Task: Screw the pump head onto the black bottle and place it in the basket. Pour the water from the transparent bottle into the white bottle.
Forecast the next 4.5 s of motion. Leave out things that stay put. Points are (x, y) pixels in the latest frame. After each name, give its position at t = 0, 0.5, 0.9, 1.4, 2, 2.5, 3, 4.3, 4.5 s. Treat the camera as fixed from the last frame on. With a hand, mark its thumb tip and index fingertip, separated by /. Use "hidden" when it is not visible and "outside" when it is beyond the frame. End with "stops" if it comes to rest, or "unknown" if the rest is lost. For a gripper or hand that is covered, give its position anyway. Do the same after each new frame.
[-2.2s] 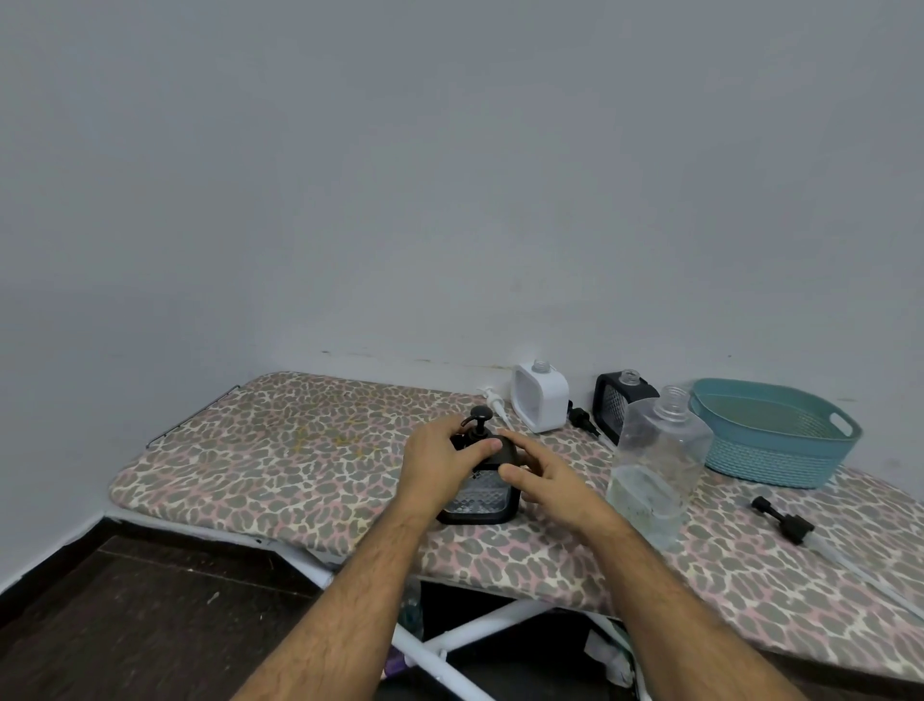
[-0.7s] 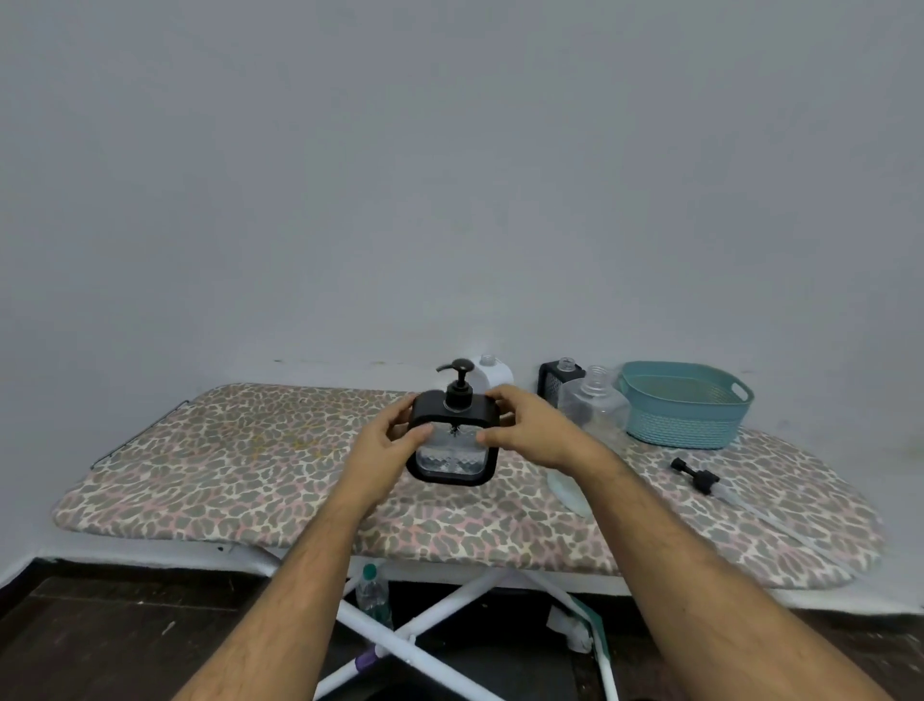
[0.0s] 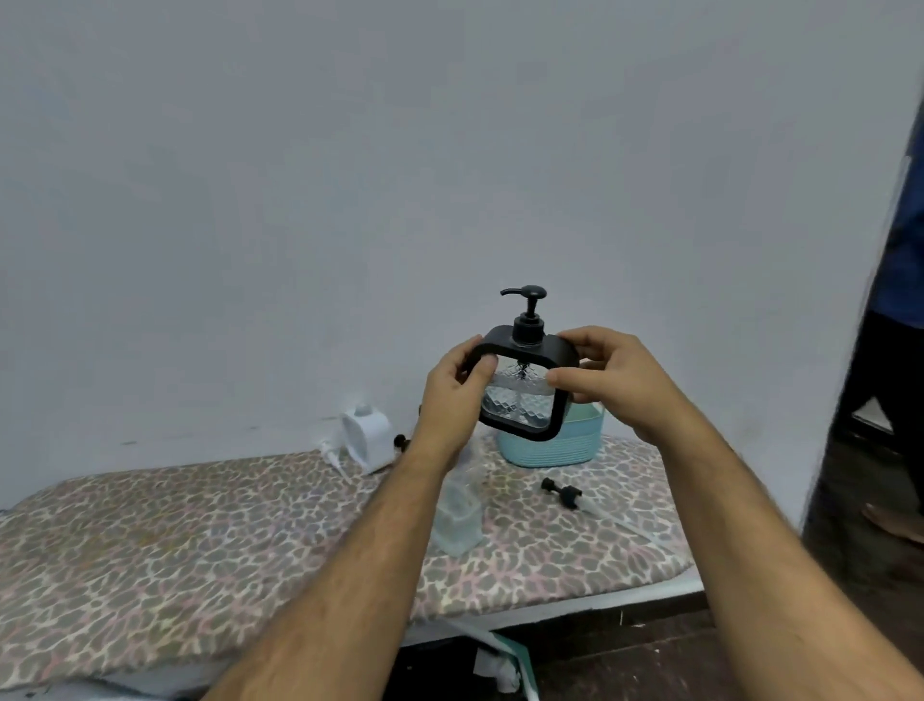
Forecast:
black pump dispenser bottle: (521, 383) (586, 369) (576, 382) (568, 406) stops
left hand: (488, 359)/(487, 341) (557, 376)/(538, 365) (569, 414)/(564, 409) (563, 419)/(563, 431) (565, 420)/(563, 431) (565, 408)/(558, 399) (529, 331)/(525, 318) (340, 397)/(336, 411) (348, 399)/(348, 417)
right hand: (548, 377)/(548, 346) (596, 363)/(605, 349) (578, 373)/(592, 368) (567, 402)/(588, 401) (562, 410)/(597, 402) (574, 383)/(592, 398) (544, 318)/(545, 335) (356, 446)/(391, 422) (364, 445)/(388, 425)

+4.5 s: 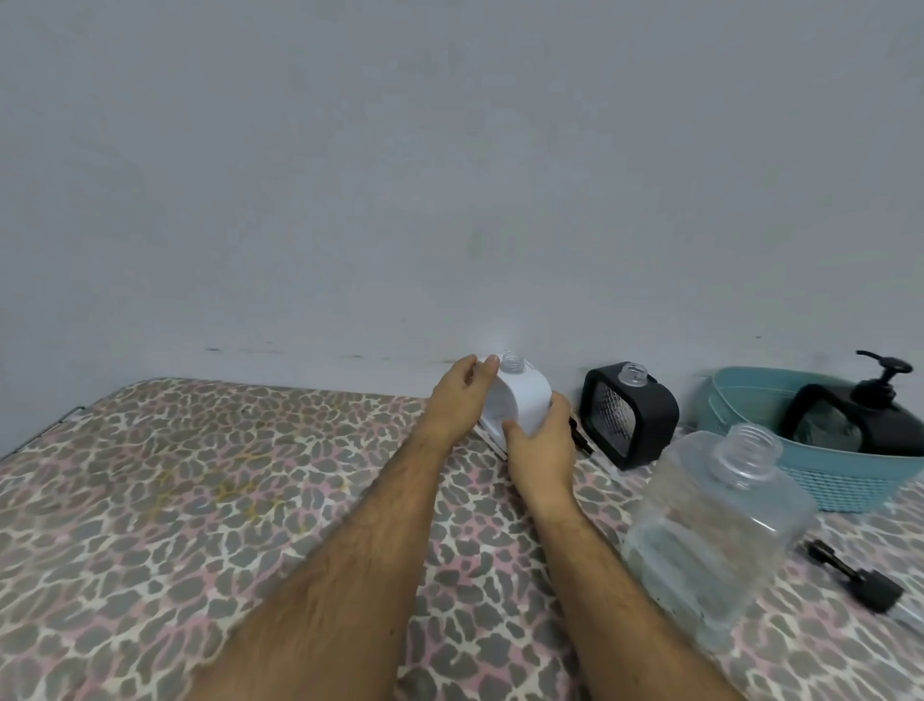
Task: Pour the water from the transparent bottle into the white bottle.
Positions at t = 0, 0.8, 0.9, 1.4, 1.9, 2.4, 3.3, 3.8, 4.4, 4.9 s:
white square bottle: (514, 399) (446, 525) (451, 566) (486, 624) stops
large transparent bottle: (716, 533) (716, 533) (716, 533) (716, 533) (716, 533) (690, 534) outside outside outside outside
left hand: (499, 349)/(483, 367) (416, 486)/(395, 450) (422, 535)/(401, 482) (472, 625)/(427, 560) (471, 646)/(433, 568) (474, 659)/(433, 579) (482, 668)/(442, 578) (482, 672)/(442, 576) (483, 665)/(439, 574) (488, 664)/(435, 561)
right hand: (508, 416)/(542, 392) (487, 539)/(501, 474) (501, 579)/(508, 504) (546, 639)/(521, 545) (704, 610)/(805, 608) (649, 579)/(713, 520) outside/(682, 533) outside/(664, 537) outside/(644, 515) outside/(638, 504)

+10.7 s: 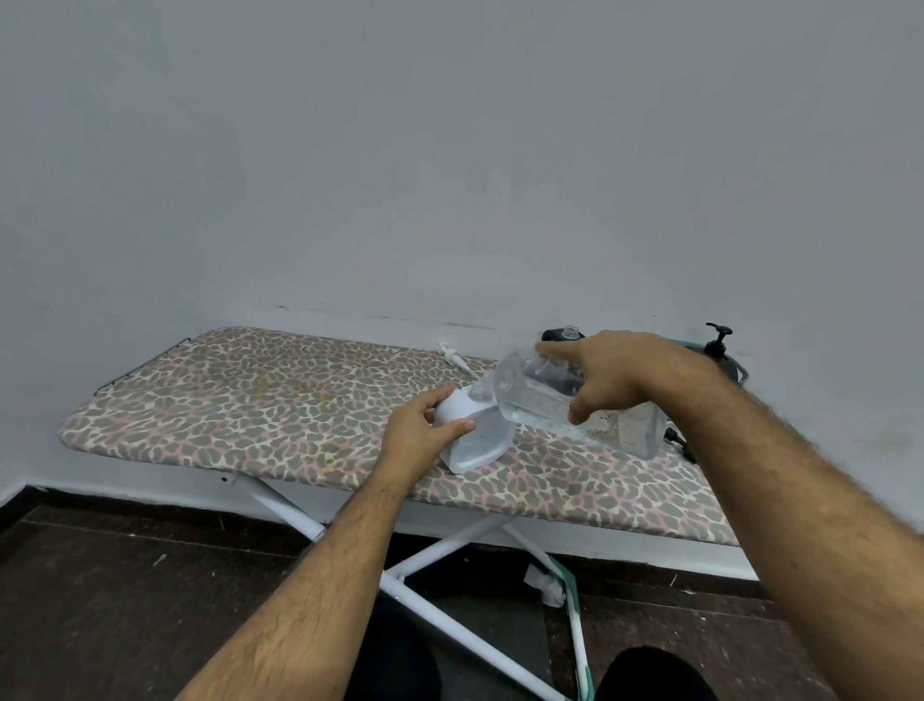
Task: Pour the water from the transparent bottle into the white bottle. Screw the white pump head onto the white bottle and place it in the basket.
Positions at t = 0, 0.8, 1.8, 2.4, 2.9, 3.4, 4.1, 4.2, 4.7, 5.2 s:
white square bottle: (475, 426) (474, 428) (478, 427) (478, 426) (478, 426) (459, 413) (446, 398) stops
large transparent bottle: (576, 400) (570, 423) (601, 396) (621, 402) (651, 412) stops
white pump head: (453, 357) (453, 357) (453, 357) (453, 357) (453, 357) (453, 357) (452, 348) (450, 347) (470, 339) (471, 276)
left hand: (472, 422)/(451, 384) (471, 421)/(450, 385) (469, 422)/(452, 383) (469, 420)/(451, 384) (471, 434)/(450, 385) (451, 417)/(431, 379) (435, 408)/(420, 367) (434, 407)/(420, 365) stops
right hand: (568, 416)/(535, 339) (567, 439)/(542, 353) (575, 407)/(617, 394) (598, 416)/(635, 404) (616, 427)/(685, 409) (529, 390)/(528, 388) (444, 357)/(456, 340) (442, 354)/(456, 345) (463, 346)/(467, 344) (468, 281)/(470, 270)

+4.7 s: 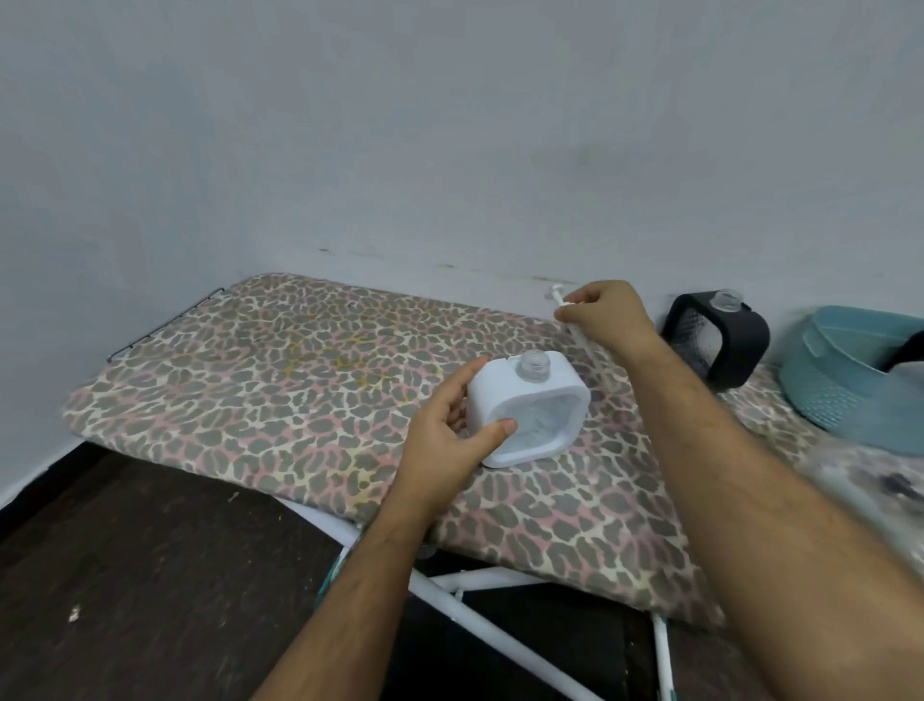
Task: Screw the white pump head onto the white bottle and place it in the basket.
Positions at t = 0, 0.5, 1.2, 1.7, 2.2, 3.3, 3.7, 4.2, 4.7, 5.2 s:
white pump head: (567, 308) (594, 217) (540, 347) stops
right hand: (556, 316)/(562, 314) (586, 226)/(589, 205) (528, 367)/(529, 344) (534, 362)/(560, 287) (530, 360)/(563, 283) (523, 375)/(551, 298) (518, 368)/(551, 296) (525, 376)/(548, 299) (526, 360)/(578, 304) (527, 362)/(569, 314)

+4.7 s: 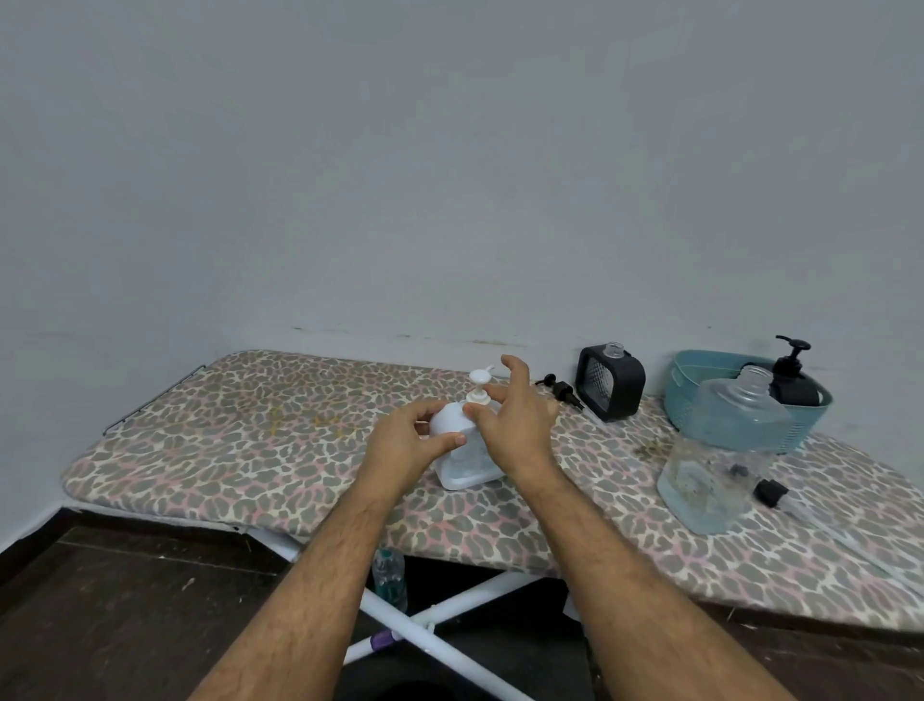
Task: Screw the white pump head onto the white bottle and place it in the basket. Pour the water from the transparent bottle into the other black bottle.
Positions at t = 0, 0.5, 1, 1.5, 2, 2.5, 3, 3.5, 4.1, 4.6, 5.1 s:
white square bottle: (466, 445) (464, 445) (474, 443) (510, 399) (697, 273) (764, 324) (748, 367) (735, 377) (738, 384) (745, 380) hidden
white pump head: (478, 392) (479, 392) (480, 393) (510, 346) (705, 203) (781, 276) (758, 327) (741, 349) (748, 356) (756, 352) hidden
left hand: (463, 437)/(449, 406) (463, 438)/(446, 405) (465, 444)/(439, 399) (487, 397)/(483, 365) (656, 255)/(661, 239) (719, 294)/(718, 293) (757, 348)/(722, 341) (732, 386)/(718, 367) (726, 398)/(724, 377) (734, 368)/(732, 352) (640, 313)/(634, 302)
right hand: (469, 399)/(502, 356) (469, 400)/(497, 364) (490, 410)/(512, 364) (544, 389)/(537, 350) (737, 274)/(743, 247) (771, 332)/(808, 319) (740, 365)/(781, 358) (729, 384)/(761, 375) (778, 384)/(768, 380) (775, 374)/(768, 376) (699, 253)/(699, 264)

